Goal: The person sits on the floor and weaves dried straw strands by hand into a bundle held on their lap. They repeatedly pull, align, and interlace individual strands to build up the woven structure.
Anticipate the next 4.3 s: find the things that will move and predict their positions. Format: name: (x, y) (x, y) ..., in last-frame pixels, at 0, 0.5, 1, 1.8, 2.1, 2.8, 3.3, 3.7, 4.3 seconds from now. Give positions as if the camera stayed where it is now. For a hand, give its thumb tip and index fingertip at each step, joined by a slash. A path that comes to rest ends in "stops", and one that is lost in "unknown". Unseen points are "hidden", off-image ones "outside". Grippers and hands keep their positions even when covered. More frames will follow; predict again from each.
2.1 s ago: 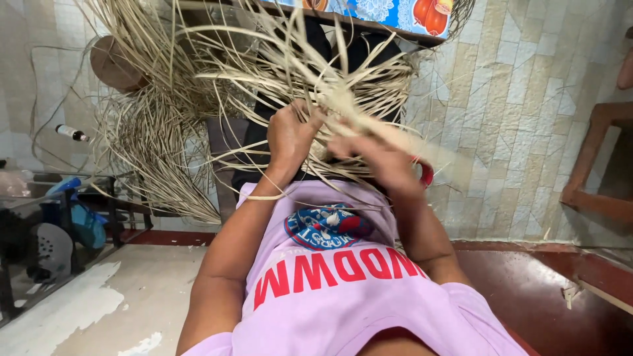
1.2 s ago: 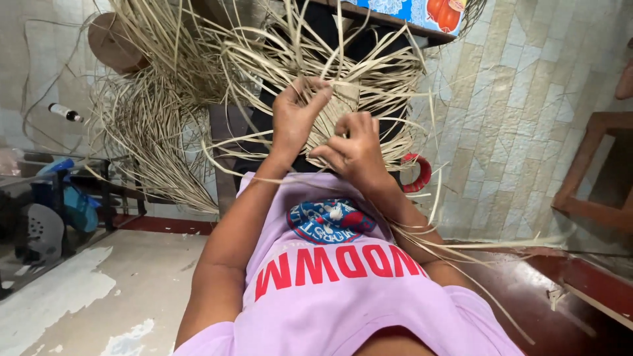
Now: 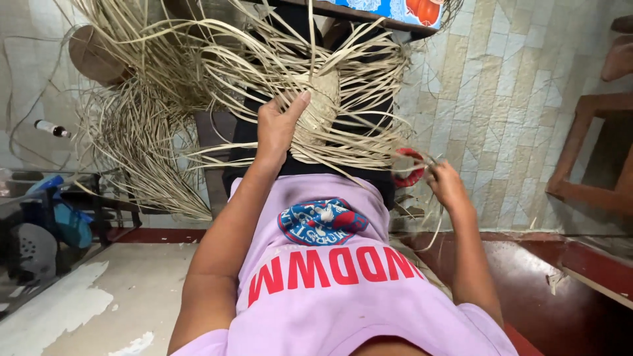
woven straw piece with loose strands: (316, 107) (315, 110) (299, 113) (307, 117) (308, 118) (310, 118) (312, 119) (312, 114) (332, 99)
left hand: (310, 93)/(306, 91) (270, 98)/(279, 110) (284, 117)/(289, 118) (289, 124)/(295, 119) (281, 124)/(290, 122) (290, 125)/(270, 117) (296, 120)/(282, 111) (292, 127)/(298, 124) (301, 133)/(279, 122)
right hand: (428, 180)/(426, 175) (351, 142)/(359, 143) (278, 107)/(275, 106) (301, 121)/(297, 119) (286, 114)/(283, 108) (292, 125)/(295, 123) (311, 121)/(321, 114) (298, 111)/(292, 112) (298, 126)/(298, 118)

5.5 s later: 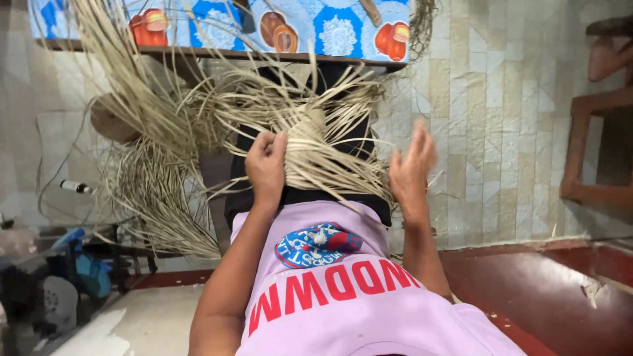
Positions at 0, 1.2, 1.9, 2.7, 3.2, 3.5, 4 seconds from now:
woven straw piece with loose strands: (305, 143) (303, 131) (314, 134) (322, 129) (325, 128) (325, 125) (328, 129)
left hand: (282, 135)/(282, 141) (292, 151)/(290, 148) (296, 162)/(296, 161) (304, 148)/(297, 142) (310, 154)/(305, 144) (309, 155)/(304, 148) (304, 142)/(302, 134)
right hand: (388, 163)/(416, 129) (292, 161)/(308, 113) (289, 158)/(295, 150) (316, 156)/(318, 151) (295, 145)/(293, 138) (289, 152)/(292, 143) (291, 132)/(298, 130)

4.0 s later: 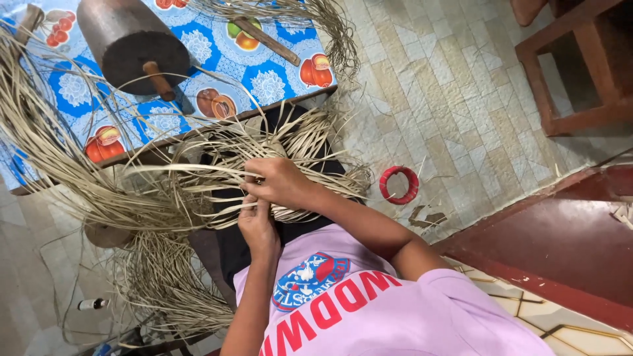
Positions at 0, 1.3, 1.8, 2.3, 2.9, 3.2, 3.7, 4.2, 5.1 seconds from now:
woven straw piece with loose strands: (279, 170) (275, 178) (276, 185) (284, 179) (271, 190) (272, 195) (270, 192) (279, 195) (277, 197)
left hand: (264, 189)/(260, 183) (270, 204)/(273, 202) (270, 198)/(259, 192) (269, 207)/(261, 196) (262, 211)/(257, 197) (260, 185)/(263, 192) (263, 200)/(265, 204) (279, 217)/(278, 216) (290, 219)/(288, 212)
right hand: (245, 187)/(250, 182) (257, 205)/(254, 199) (273, 205)/(272, 195) (381, 183)/(398, 155) (284, 211)/(283, 199) (277, 220)/(277, 216) (283, 236)/(283, 234) (272, 222)/(290, 173) (267, 215)/(276, 200)

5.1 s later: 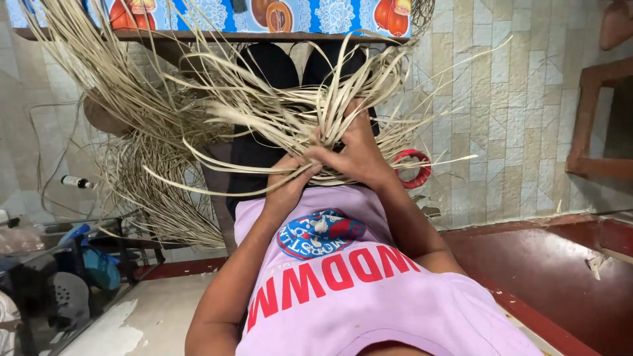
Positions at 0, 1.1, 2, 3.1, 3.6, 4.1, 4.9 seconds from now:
woven straw piece with loose strands: (316, 136) (305, 128) (283, 122) (309, 121) (298, 123) stops
left hand: (320, 164)/(320, 156) (288, 158)/(286, 159) (263, 154)/(263, 155) (302, 127)/(297, 124) (294, 125)/(283, 126) (293, 124)/(285, 122) (293, 110)/(295, 118)
right hand: (303, 152)/(316, 139) (324, 5)/(331, 29) (362, 120)/(374, 121) (307, 142)/(304, 135) (293, 124)/(280, 121) (293, 127)/(290, 126) (243, 316)/(232, 323)

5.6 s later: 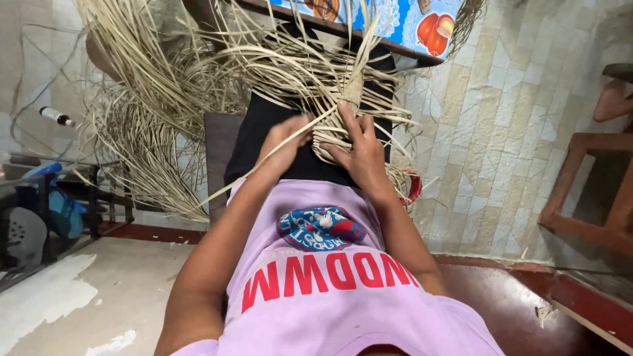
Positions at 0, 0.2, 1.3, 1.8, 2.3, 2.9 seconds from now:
left hand: (310, 118)/(318, 124) (302, 143)/(306, 153) (307, 129)/(310, 134) (309, 136)/(312, 140) (300, 132)/(304, 132) (309, 139)/(311, 143)
right hand: (322, 146)/(342, 103) (321, 147)/(334, 108) (343, 123)/(334, 97) (332, 135)/(323, 136) outside/(631, 141) (315, 142)/(307, 136)

